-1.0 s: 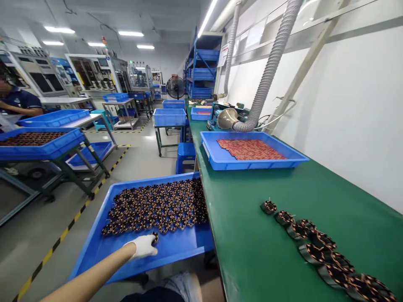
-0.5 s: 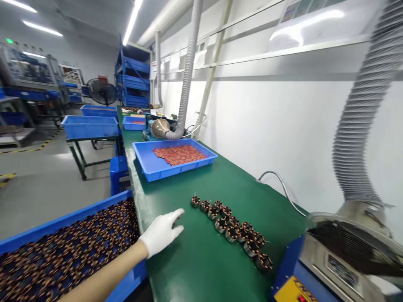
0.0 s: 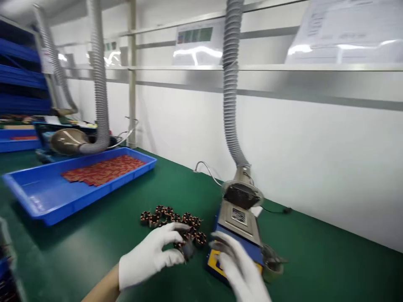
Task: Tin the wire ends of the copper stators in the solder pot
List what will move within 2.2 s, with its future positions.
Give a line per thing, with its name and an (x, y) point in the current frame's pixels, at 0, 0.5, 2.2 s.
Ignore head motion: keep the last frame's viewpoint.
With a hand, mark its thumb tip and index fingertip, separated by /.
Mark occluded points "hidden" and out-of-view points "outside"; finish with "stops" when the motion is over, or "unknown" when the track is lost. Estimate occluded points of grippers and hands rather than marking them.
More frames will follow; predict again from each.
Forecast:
copper-wound stator: (185, 247) (256, 280) (237, 255)
left hand: (180, 258)/(182, 257) (267, 301)/(268, 263) (205, 209)/(199, 204)
right hand: (222, 263)/(216, 243) (280, 263)/(273, 270) (255, 260)/(234, 235)

